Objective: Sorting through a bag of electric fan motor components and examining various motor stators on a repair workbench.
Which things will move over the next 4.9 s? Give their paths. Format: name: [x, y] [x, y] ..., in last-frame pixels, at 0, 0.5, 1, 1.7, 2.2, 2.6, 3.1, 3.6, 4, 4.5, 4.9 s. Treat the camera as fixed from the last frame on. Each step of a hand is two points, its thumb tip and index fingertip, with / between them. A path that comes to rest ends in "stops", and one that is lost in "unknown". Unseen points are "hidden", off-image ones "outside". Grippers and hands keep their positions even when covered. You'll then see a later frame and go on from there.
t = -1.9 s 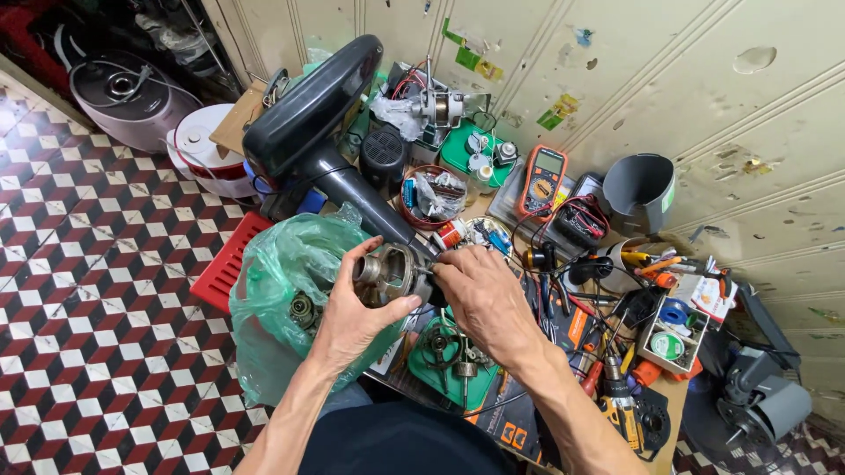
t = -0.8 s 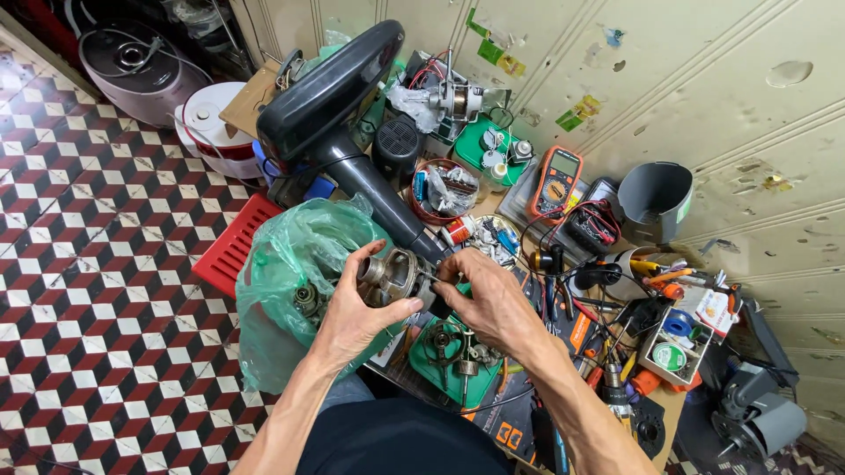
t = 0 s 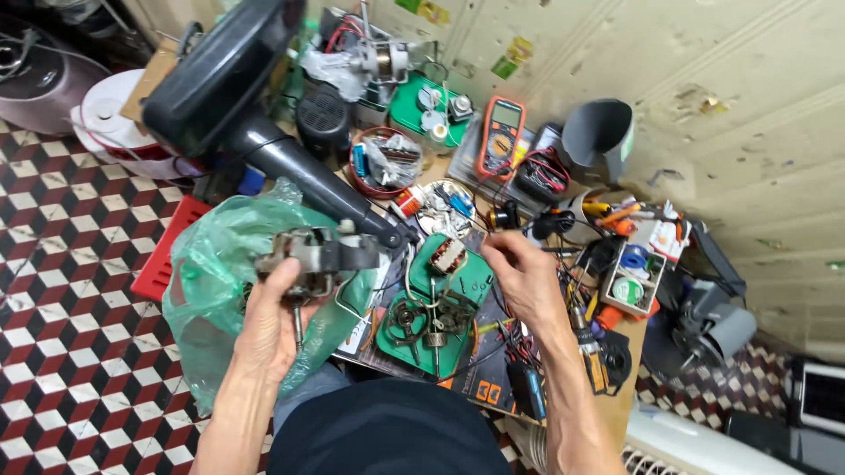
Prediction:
brownish motor front housing with rod: [301, 274] [329, 270] [372, 266] [376, 276] [364, 281] [368, 283] [384, 281] [390, 278] [356, 268] [359, 270] [428, 274]
grey motor rear housing with gearbox and wire: [343, 251] [361, 244] [402, 236] [397, 243] [375, 251] [384, 249] [411, 253] [413, 252] [386, 242] [408, 266] [480, 278]
left hand: [301, 268]/[305, 245] [306, 252]/[322, 244] [355, 248]/[366, 247] [344, 251]/[382, 242] [321, 264]/[381, 247] [332, 263]/[384, 251] [358, 264]/[379, 256] [363, 262]/[383, 256] [338, 254]/[355, 246] [358, 275]/[359, 254] [438, 282]/[431, 260]
right hand: [477, 255]/[476, 248] [477, 275]/[480, 276] [438, 298]/[431, 295] [422, 289]/[420, 286] [399, 303]/[404, 289] [404, 300]/[411, 290] [424, 294]/[425, 287] [429, 290]/[429, 284] [493, 262]/[494, 264] [482, 255]/[467, 248] [491, 281]/[486, 270]

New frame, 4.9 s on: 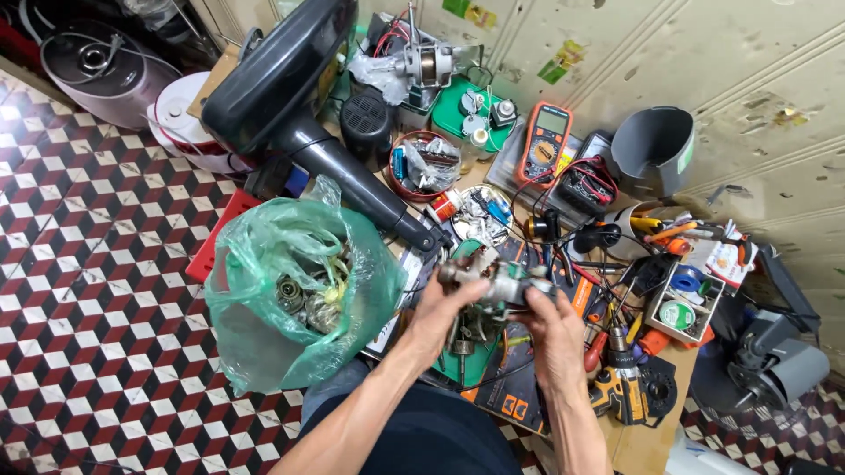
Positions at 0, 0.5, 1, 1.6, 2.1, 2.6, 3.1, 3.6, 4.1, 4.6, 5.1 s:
brownish motor front housing with rod: [466, 280] [393, 270] [398, 258] [403, 259] [409, 260] [409, 258] [406, 258] [412, 263] [415, 274] [159, 262] [133, 275]
grey motor rear housing with gearbox and wire: [519, 289] [539, 289] [536, 288] [520, 292] [515, 293] [514, 294] [512, 294] [510, 296] [510, 298] [381, 336] [305, 266]
left hand: [476, 288]/[470, 266] [352, 250]/[419, 262] [356, 239]/[427, 243] [357, 241]/[432, 246] [366, 244]/[434, 253] [371, 244]/[425, 256] [366, 245]/[425, 255] [363, 254]/[440, 256] [440, 312]/[396, 237] [160, 293]/[184, 235] [108, 311]/[148, 245]
right hand: [531, 293]/[526, 281] [564, 292]/[550, 288] [562, 297]/[539, 286] [546, 296]/[518, 293] [543, 294]/[511, 291] [541, 294]/[508, 293] [540, 295]/[505, 293] [538, 295]/[505, 290] [537, 298]/[503, 295] [415, 307]/[390, 303] [293, 273]/[304, 247]

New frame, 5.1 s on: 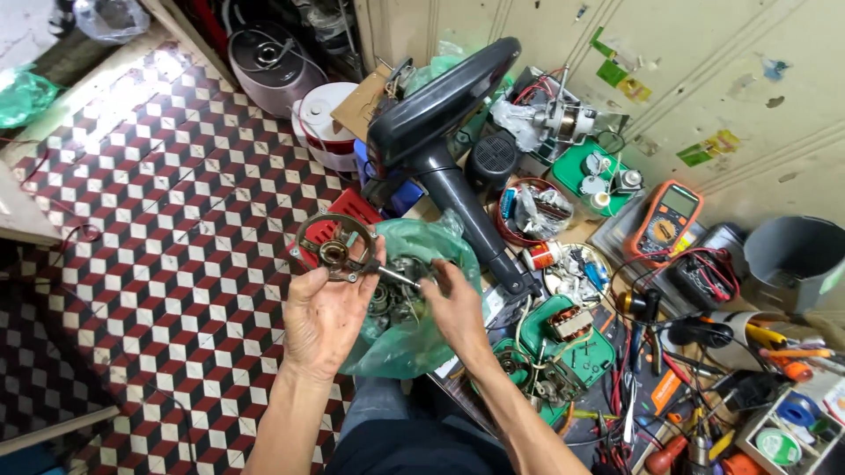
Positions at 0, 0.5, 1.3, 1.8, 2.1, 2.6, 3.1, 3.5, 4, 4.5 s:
brownish motor front housing with rod: [337, 248] [433, 251] [498, 281] [499, 284] [496, 285] [491, 287] [466, 210] [474, 216] [485, 206] [559, 140]
silver fan motor with shaft: [568, 120] [568, 120] [568, 120] [568, 120] [568, 120] [568, 120] [568, 120] [608, 110] [608, 112] [734, 143]
left hand: [322, 272]/[345, 226] [430, 258]/[444, 241] [502, 278]/[495, 254] [510, 311]/[488, 242] [508, 313]/[480, 245] [506, 328]/[498, 239] [488, 229]/[465, 192] [492, 231]/[471, 194] [507, 215]/[485, 188] [588, 161]/[541, 118]
right hand: [424, 280]/[435, 260] [498, 296]/[486, 289] [583, 296]/[557, 312] [580, 297]/[553, 312] [580, 300]/[551, 314] [580, 279]/[550, 298] [622, 180]/[619, 183] [644, 100]/[639, 133] [631, 102]/[625, 127] [769, 179]/[731, 185]

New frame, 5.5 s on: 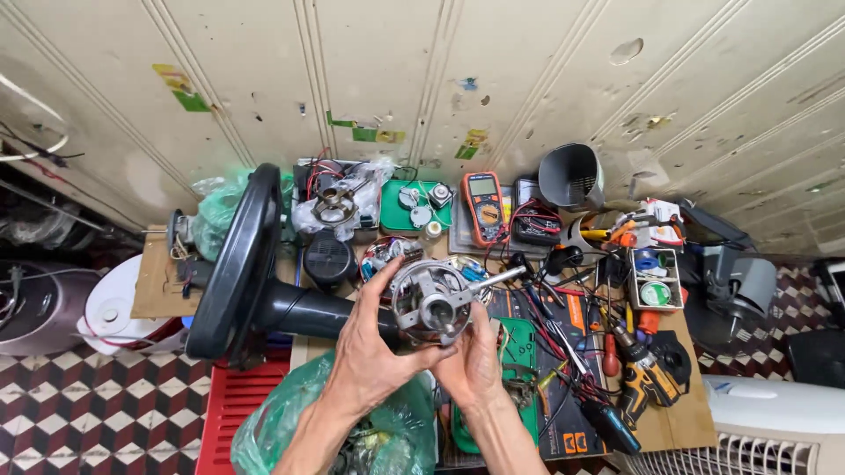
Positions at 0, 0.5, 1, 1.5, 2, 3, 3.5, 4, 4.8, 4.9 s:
silver fan motor with shaft: [430, 303] [359, 348] [364, 393] [398, 386] [377, 405] [393, 412] [380, 408] [377, 413] [398, 414] [397, 415]
left hand: [452, 355]/[395, 256] [385, 371]/[352, 317] [352, 388]/[356, 353] [399, 376]/[397, 355] [366, 392]/[371, 390] [387, 397]/[387, 392] [371, 393]/[380, 392] [364, 399]/[374, 395] [394, 409]/[392, 388] [393, 411]/[391, 390]
right hand: [476, 301]/[442, 286] [467, 366]/[416, 391] [438, 332]/[424, 317] [529, 316]/[513, 297] [540, 379]/[537, 374] [497, 380]/[520, 364] [546, 357]/[542, 351] [535, 408]/[527, 404] [448, 437]/[478, 387] [453, 436]/[479, 384]

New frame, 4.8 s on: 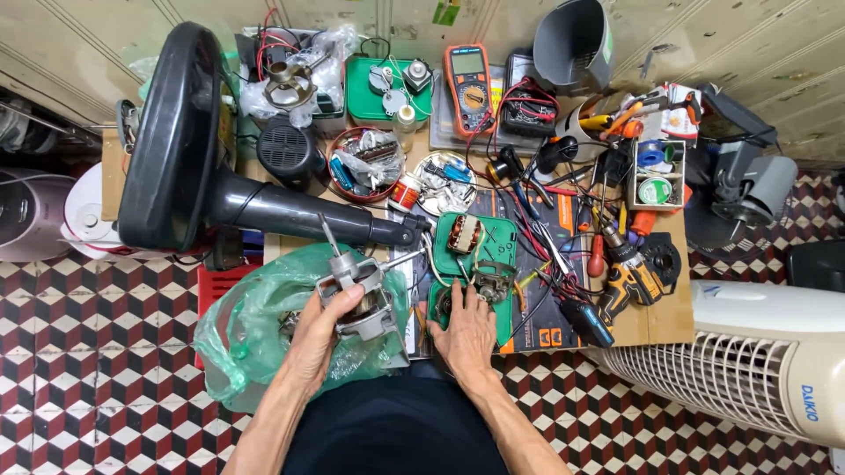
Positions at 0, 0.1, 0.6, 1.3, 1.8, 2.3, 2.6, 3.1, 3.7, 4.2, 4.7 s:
dark rusty motor end cover with rod: [445, 305] [445, 305] [524, 284] [479, 245] [480, 242] [475, 241] stops
left hand: [353, 291]/[360, 276] [351, 292]/[359, 277] [357, 286]/[363, 271] [364, 282]/[369, 266] [362, 279]/[368, 265] [358, 279]/[362, 264] stops
right hand: [429, 327]/[460, 281] [434, 326]/[461, 278] [495, 289]/[531, 264] [498, 251]/[503, 229] [496, 244]/[500, 228] [490, 244]/[496, 227] [488, 244]/[493, 227] [482, 242]/[489, 228] stops

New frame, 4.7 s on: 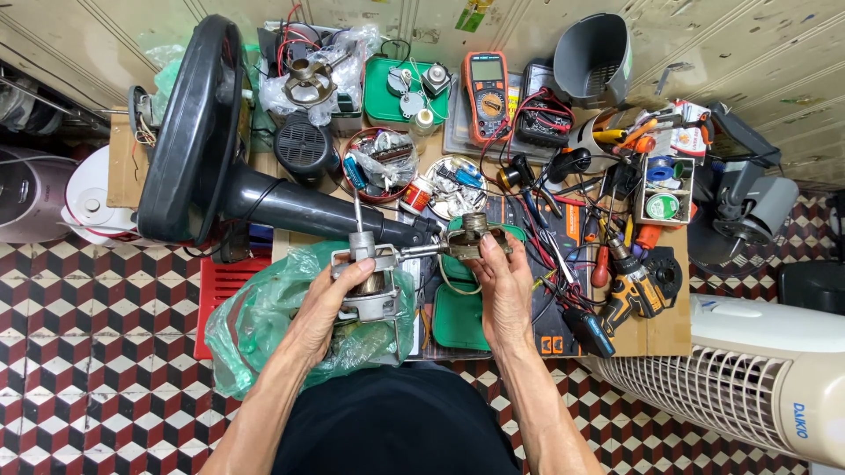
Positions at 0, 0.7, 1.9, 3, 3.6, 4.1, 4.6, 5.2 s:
silver fan motor with shaft: [366, 280] [368, 281] [367, 280] [367, 279] [368, 280] [368, 280] [365, 279] [365, 146]
dark rusty motor end cover with rod: [474, 237] [473, 238] [474, 240] [473, 241] [473, 241] [473, 241] [528, 257] [509, 280]
left hand: [365, 265]/[371, 259] [367, 266]/[372, 261] [365, 266]/[369, 263] [364, 265]/[371, 262] [365, 265]/[371, 263] [364, 264]/[372, 262] [361, 263]/[368, 260] [336, 125]/[356, 134]
right hand: [489, 241]/[499, 227] [488, 242]/[496, 226] [489, 245]/[497, 227] [487, 244]/[495, 228] [488, 244]/[495, 227] [488, 244]/[494, 228] [539, 264]/[544, 249] [535, 283]/[531, 275]

